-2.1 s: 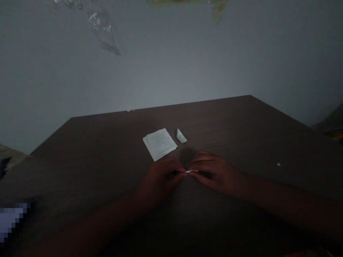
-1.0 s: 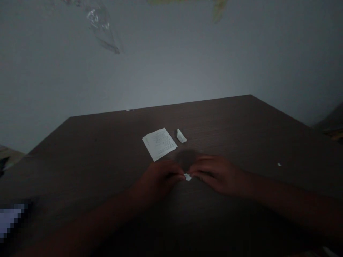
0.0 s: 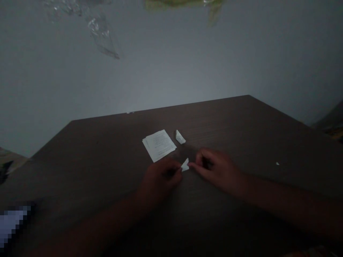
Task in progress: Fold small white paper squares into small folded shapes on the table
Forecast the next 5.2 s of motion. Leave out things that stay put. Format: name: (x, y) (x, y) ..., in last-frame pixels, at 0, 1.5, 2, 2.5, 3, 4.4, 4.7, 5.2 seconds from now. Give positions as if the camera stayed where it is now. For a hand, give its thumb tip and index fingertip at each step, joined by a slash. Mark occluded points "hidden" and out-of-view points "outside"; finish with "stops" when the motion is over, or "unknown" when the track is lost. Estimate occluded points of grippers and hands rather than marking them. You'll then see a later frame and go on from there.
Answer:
small folded white paper boat: (185, 166) (185, 167) (185, 167) (186, 168) (189, 171) (190, 181) (192, 187) (188, 176)
left hand: (179, 172)/(182, 175) (179, 172)/(186, 166) (177, 171)/(185, 168) (187, 171)/(183, 170) (191, 173)/(186, 176) (190, 177)/(186, 184) (191, 185)/(185, 192) (191, 180)/(189, 189)
right hand: (188, 166)/(196, 170) (187, 171)/(188, 170) (184, 174)/(187, 168) (183, 174)/(191, 168) (183, 176)/(190, 177) (187, 182)/(199, 188) (185, 184)/(203, 190) (185, 182)/(196, 189)

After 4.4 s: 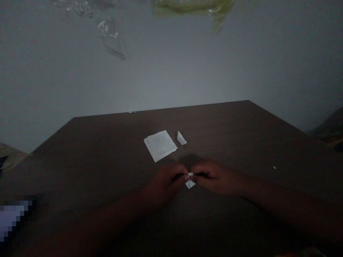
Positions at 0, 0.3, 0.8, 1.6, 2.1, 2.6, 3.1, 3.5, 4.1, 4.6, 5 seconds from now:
small folded white paper boat: (190, 181) (192, 186) (189, 175) (194, 193) (192, 189) (190, 184) (188, 168) (186, 164) (189, 170) (185, 169) (188, 167)
left hand: (190, 176)/(186, 183) (191, 184)/(185, 190) (191, 180)/(188, 188) (193, 189)/(184, 196) (189, 190)/(182, 193) (189, 179)/(183, 189) (178, 167)/(175, 175) (173, 165)/(175, 168) (179, 178)/(188, 176) (182, 174)/(179, 173) (183, 170)/(183, 174)
right hand: (187, 181)/(199, 187) (185, 182)/(202, 190) (186, 181)/(196, 188) (190, 191)/(205, 196) (187, 189)/(194, 197) (188, 181)/(196, 190) (191, 164)/(196, 175) (191, 160)/(191, 171) (193, 170)/(185, 172) (188, 173)/(187, 171) (187, 166)/(193, 163)

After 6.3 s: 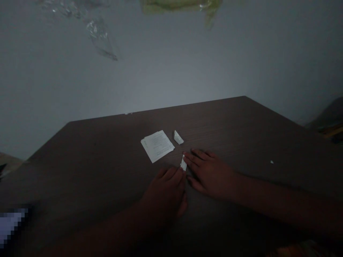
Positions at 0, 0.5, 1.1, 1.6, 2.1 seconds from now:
left hand: (182, 193)/(184, 184) (178, 192)/(183, 185) (182, 190)/(184, 178) (182, 189)/(187, 175) (180, 182)/(186, 176)
right hand: (187, 177)/(182, 160) (185, 177)/(181, 161) (184, 178)/(180, 162) (190, 174)/(183, 162) (185, 162)/(181, 153)

